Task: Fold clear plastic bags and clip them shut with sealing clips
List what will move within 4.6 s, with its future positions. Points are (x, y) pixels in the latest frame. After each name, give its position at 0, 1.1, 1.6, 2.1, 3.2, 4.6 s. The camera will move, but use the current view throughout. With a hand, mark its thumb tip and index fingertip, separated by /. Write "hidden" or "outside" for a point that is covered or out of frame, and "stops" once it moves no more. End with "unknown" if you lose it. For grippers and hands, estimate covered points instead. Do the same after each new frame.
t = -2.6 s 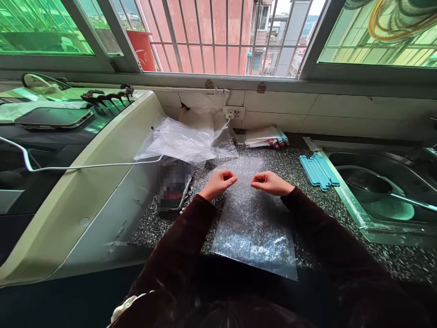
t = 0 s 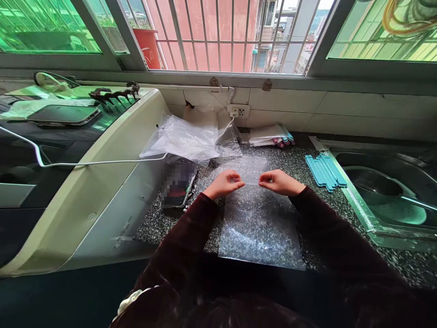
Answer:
clear plastic bag: (260, 222) (255, 218) (250, 217) (252, 217) (249, 213) (248, 213)
right hand: (258, 184)/(260, 188) (262, 182)/(265, 186) (257, 181)/(259, 185) (259, 180)/(262, 184) (261, 178)/(262, 181) (265, 174)/(266, 177)

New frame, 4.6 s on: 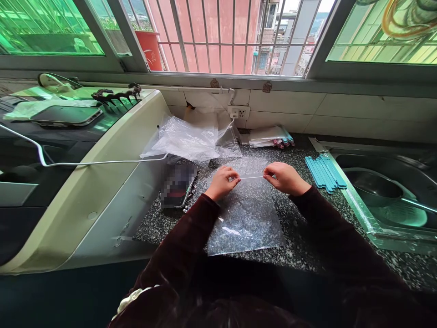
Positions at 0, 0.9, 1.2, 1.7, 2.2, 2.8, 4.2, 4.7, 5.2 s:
clear plastic bag: (247, 214) (251, 214) (251, 215) (255, 216) (259, 214) (258, 217) (264, 173) (264, 175) (260, 190)
left hand: (239, 179)/(238, 181) (236, 178)/(237, 181) (237, 179)/(237, 182) (239, 180)/(239, 182) (238, 179)/(238, 182) (243, 182)/(241, 184) (234, 167)/(231, 169) (234, 171)/(231, 170) (233, 172)/(232, 170)
right hand: (265, 175)/(266, 178) (265, 176)/(266, 179) (265, 178)/(266, 180) (263, 179)/(264, 182) (264, 179)/(266, 180) (259, 178)/(261, 182) (286, 181)/(286, 182) (288, 180)/(293, 180) (288, 181)/(292, 180)

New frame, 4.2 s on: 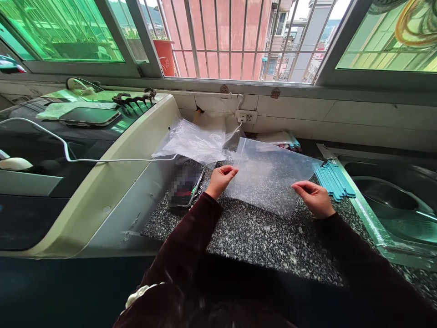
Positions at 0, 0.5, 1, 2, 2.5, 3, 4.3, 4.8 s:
clear plastic bag: (270, 177) (270, 180) (266, 194) (274, 198) (268, 209) (260, 206) (259, 224) (261, 213)
left hand: (240, 170)/(238, 172) (240, 174)/(238, 173) (239, 175)/(238, 173) (247, 186)/(243, 186) (252, 190)/(246, 191) (248, 179)/(242, 185) (250, 188)/(244, 192) (248, 183)/(240, 187)
right hand: (292, 186)/(293, 187) (294, 186)/(299, 186) (295, 187)/(299, 186) (298, 186)/(300, 185) (277, 185)/(275, 184) (258, 189)/(262, 194) (257, 205)/(268, 207) (264, 197)/(269, 203)

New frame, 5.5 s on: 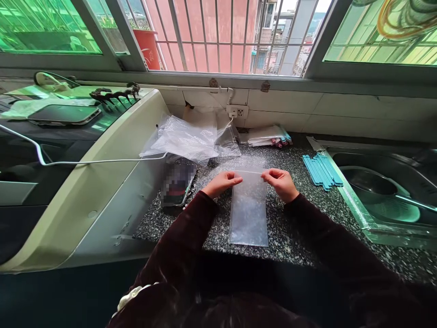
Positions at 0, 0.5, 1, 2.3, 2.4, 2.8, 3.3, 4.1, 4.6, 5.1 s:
clear plastic bag: (249, 206) (252, 194) (254, 191) (242, 198) (242, 198) (242, 200) (239, 204) (240, 212) (241, 214) (242, 215)
blue sealing clip: hidden hidden hidden hidden (307, 167) (297, 167) (276, 165) (252, 181) stops
left hand: (245, 180)/(240, 185) (247, 189)/(241, 194) (248, 196)/(244, 197) (245, 177)/(244, 180) (245, 177)/(244, 180) (245, 177)/(244, 179) (243, 182)/(245, 183) (245, 186)/(248, 186) (250, 181)/(248, 188) (249, 178)/(243, 189)
right hand: (260, 174)/(264, 179) (270, 166)/(272, 171) (274, 164)/(274, 169) unknown

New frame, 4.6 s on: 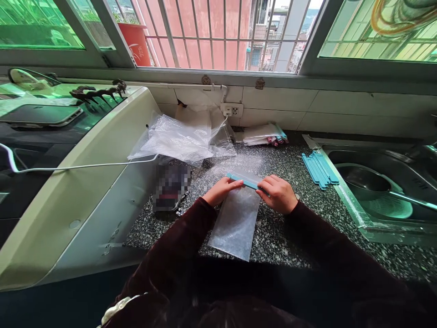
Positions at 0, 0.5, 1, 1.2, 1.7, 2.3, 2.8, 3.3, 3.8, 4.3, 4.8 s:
clear plastic bag: (237, 217) (238, 217) (241, 217) (239, 215) (240, 214) (242, 213) (242, 213) (243, 212) stops
left hand: (245, 183)/(243, 189) (245, 179)/(238, 190) (249, 188)/(247, 189) (246, 187)/(243, 187) (238, 172)/(238, 187) (236, 171)/(242, 186) (235, 170)/(242, 186) stops
right hand: (256, 189)/(259, 189) (254, 190)/(257, 188) (256, 188)/(256, 186) (257, 187)/(256, 185) (257, 188)/(257, 186) (259, 185)/(255, 181) (260, 185)/(256, 180) stops

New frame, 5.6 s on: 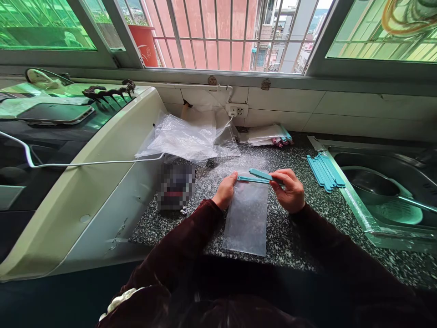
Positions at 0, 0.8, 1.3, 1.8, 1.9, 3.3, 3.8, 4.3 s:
clear plastic bag: (247, 210) (245, 207) (245, 205) (244, 204) (244, 204) (240, 199) (239, 199) (235, 198)
blue sealing clip: (261, 179) (268, 178) (273, 178) (276, 177) (277, 178) (284, 170) (282, 169) (278, 169)
left hand: (238, 168)/(244, 182) (237, 166)/(243, 179) (235, 166)/(241, 178) (234, 166)/(241, 176) (233, 166)/(240, 177) (225, 162)/(232, 170) (224, 163)/(230, 169) (222, 162)/(227, 166)
right hand: (271, 181)/(268, 177) (278, 178)/(277, 174) (281, 176)/(281, 172) (284, 174)/(286, 171) (286, 173)/(287, 171) (300, 169)/(297, 166) (301, 169)/(298, 167) (295, 170)/(293, 168)

